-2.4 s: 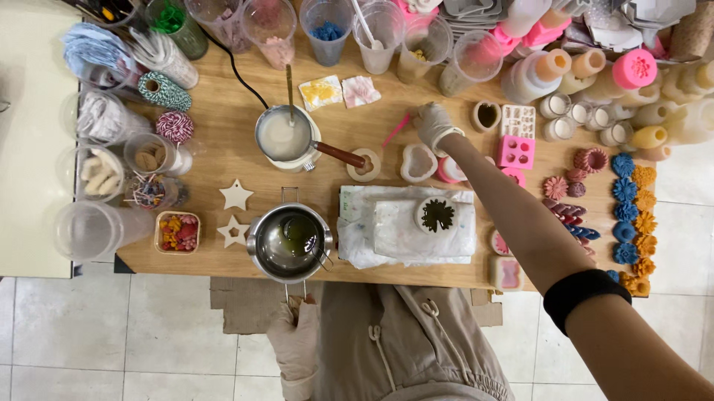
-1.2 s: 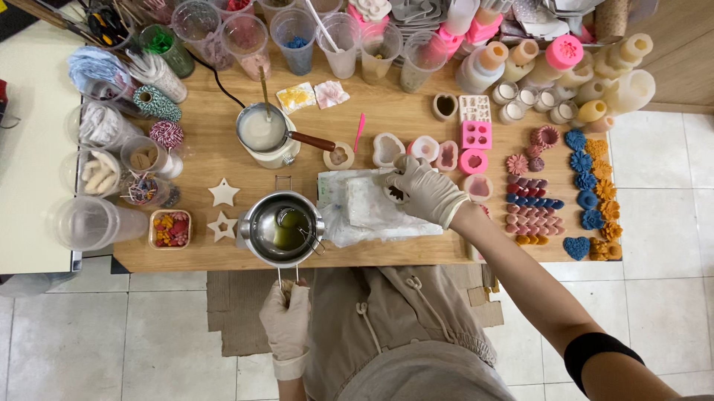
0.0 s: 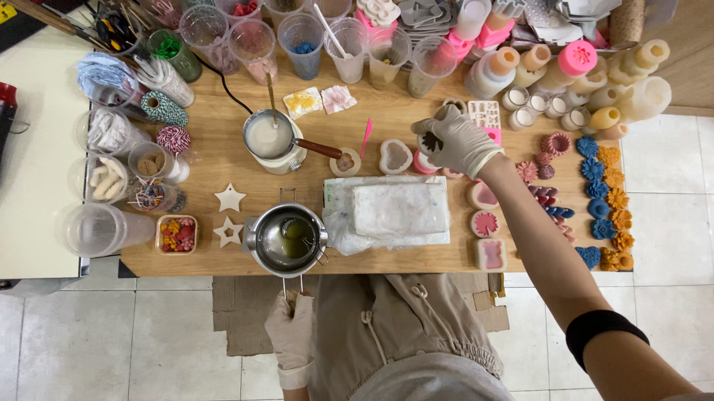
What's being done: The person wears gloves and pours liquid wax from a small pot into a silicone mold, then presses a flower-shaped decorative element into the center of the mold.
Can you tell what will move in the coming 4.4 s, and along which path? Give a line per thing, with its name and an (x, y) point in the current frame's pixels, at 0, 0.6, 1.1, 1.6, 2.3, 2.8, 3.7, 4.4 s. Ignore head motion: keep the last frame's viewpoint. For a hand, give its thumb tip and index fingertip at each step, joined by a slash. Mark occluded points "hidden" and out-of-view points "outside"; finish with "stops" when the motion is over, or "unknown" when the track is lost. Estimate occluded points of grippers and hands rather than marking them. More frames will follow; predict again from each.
steel melting pot with wire handle: (287, 239) (271, 243) (271, 242) (267, 242) (265, 242) (280, 246) (343, 227) (382, 210)
round white mold with dark green leaf: (432, 141) (424, 121) (419, 116) (420, 115) (427, 119) stops
round beige silicone flower mold: (346, 163) (346, 163) (346, 163) (346, 163) (337, 163) (387, 149) (419, 221) (498, 248)
left hand: (306, 294)/(305, 304) (295, 292)/(297, 302) (296, 290)/(297, 299) (293, 291)/(294, 300) (291, 293)/(292, 305) (300, 310)/(298, 320) (351, 293)/(346, 300) (380, 273)/(375, 281)
right hand: (434, 155)/(415, 129) (426, 133)/(413, 116) (424, 130)/(410, 112) (418, 124)/(410, 110) (356, 171)/(329, 150) (378, 165)/(397, 126) (401, 244)/(422, 201) (461, 254)/(516, 229)

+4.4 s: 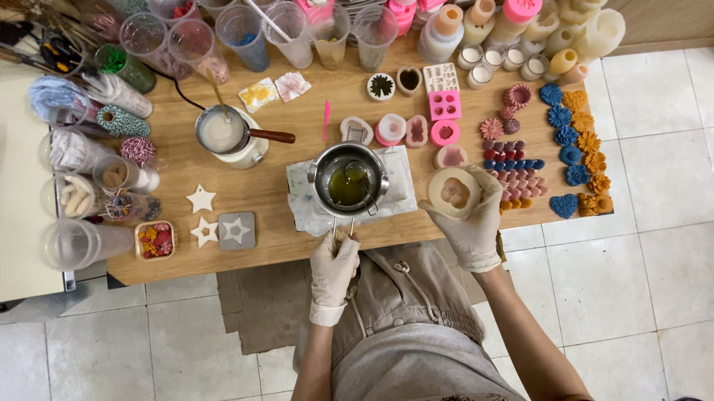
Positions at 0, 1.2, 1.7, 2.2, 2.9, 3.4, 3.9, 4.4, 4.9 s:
steel melting pot with wire handle: (348, 179) (336, 160) stops
round beige silicone flower mold: (453, 193) (296, 214) (307, 216) (304, 177) (247, 124) (155, 118) (84, 92) (104, 58) (113, 72)
left hand: (354, 240)/(350, 248) (286, 213)/(298, 198) (295, 212)/(313, 208) (298, 179)/(303, 173) (226, 124)/(244, 131) (153, 136)/(164, 128) (55, 102)/(97, 106) (118, 90)/(129, 99) (125, 99)/(118, 100)
right hand: (423, 206)/(471, 172) (314, 222)/(311, 207) (313, 232)/(316, 215) (324, 203)/(319, 183) (303, 130)/(306, 127) (282, 15)/(286, 20) (255, 12)/outside (130, 94)/(121, 58) (142, 106)/(152, 95)

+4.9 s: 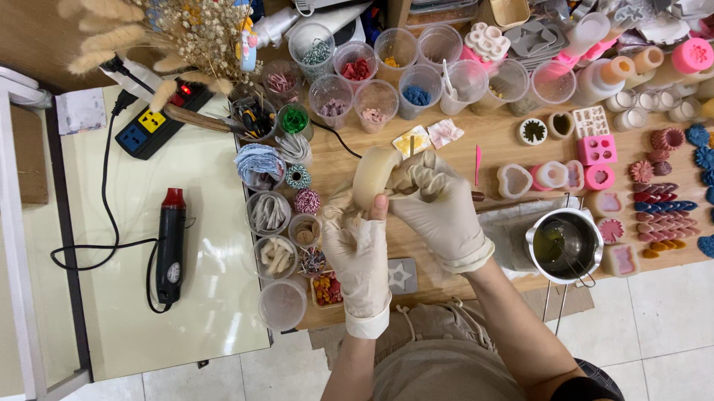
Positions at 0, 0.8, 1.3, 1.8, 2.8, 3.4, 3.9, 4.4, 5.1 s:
round beige silicone flower mold: (377, 178) (341, 181) (359, 179) (387, 192) (384, 203) (369, 200) (337, 186) (380, 116) (404, 71)
left hand: (383, 202)/(363, 197) (343, 205)/(323, 176) (350, 188)/(330, 172) (370, 193)/(364, 189) (374, 193)/(373, 201) (359, 193)/(350, 191) (337, 180)/(322, 172) (377, 95)/(374, 110) (417, 60)/(410, 57)
right hand: (382, 201)/(393, 191) (432, 73)/(436, 71) (453, 108)/(456, 110) (414, 206)/(418, 191) (391, 227)/(386, 206) (449, 145)/(467, 146) (418, 77)/(433, 79) (413, 149)/(405, 117) (418, 113)/(421, 89)

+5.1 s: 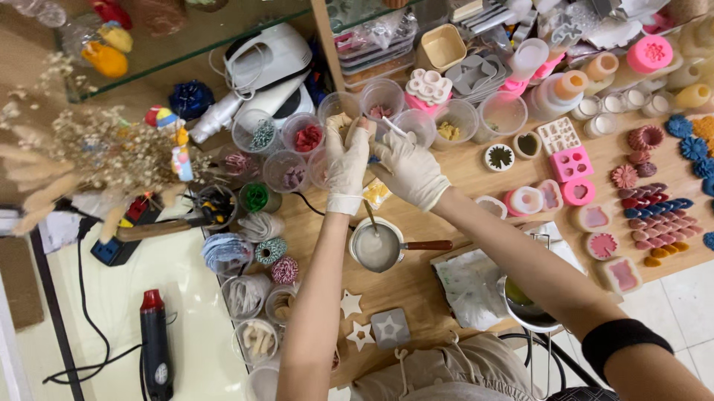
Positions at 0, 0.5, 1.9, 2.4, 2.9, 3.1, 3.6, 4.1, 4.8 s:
round beige silicone flower mold: (351, 134) (354, 132) (350, 138) (350, 137) (352, 134) (354, 135) (339, 136) (344, 136) (336, 132)
left hand: (362, 122)/(356, 118) (355, 121)/(352, 119) (341, 125)/(347, 120) (346, 126)/(352, 119) (355, 125)/(359, 121) (364, 123)/(361, 119) (330, 116)/(342, 121) (337, 112)/(353, 115) (315, 112)/(340, 112)
right hand: (375, 171)/(373, 147) (381, 146)/(379, 136) (361, 141)/(355, 133) (353, 146)/(352, 137) (356, 141)/(359, 141) (363, 139)/(363, 134) (365, 142)/(362, 132) (354, 150)/(355, 148) (354, 148)/(353, 144)

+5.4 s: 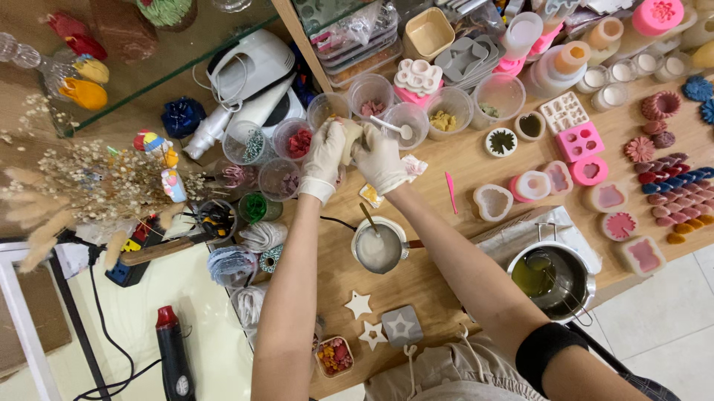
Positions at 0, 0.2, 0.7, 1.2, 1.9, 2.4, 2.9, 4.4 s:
left hand: (337, 119)/(345, 119) (331, 122)/(340, 122) (345, 122)/(349, 124) (319, 112)/(338, 115) (319, 111)/(335, 119) (332, 115)/(340, 113) (334, 114)/(341, 108) (335, 117)/(350, 137)
right hand: (356, 145)/(357, 129) (360, 146)/(350, 131) (348, 137)/(353, 124) (352, 132)/(357, 124) (352, 129)/(346, 121) (350, 134)/(346, 124) (347, 130)/(349, 126) (362, 137)/(359, 135)

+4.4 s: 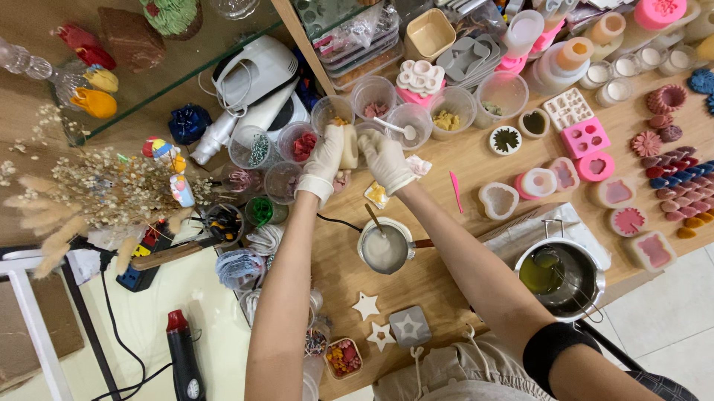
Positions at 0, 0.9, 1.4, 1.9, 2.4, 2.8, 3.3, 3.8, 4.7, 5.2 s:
round beige silicone flower mold: (348, 147) (347, 153) (346, 157) (349, 163) (349, 161) (353, 153) (339, 142) (349, 132) (351, 147) (344, 143)
left hand: (335, 119)/(351, 139) (338, 121)/(349, 144) (337, 127)/(347, 150) (338, 127)/(355, 156) (337, 121)/(354, 150) (344, 126)/(351, 135) (319, 122)/(340, 140) (332, 109)/(347, 117) (335, 118)/(357, 137) (324, 116)/(350, 133)
right hand: (362, 139)/(360, 137) (353, 146)/(353, 141) (352, 149)/(348, 138) (352, 152)/(350, 140) (360, 146)/(354, 138) (366, 148)/(356, 140) (361, 142)/(359, 145) (355, 130)/(361, 126) (358, 142)/(355, 126) (360, 136)/(358, 121)

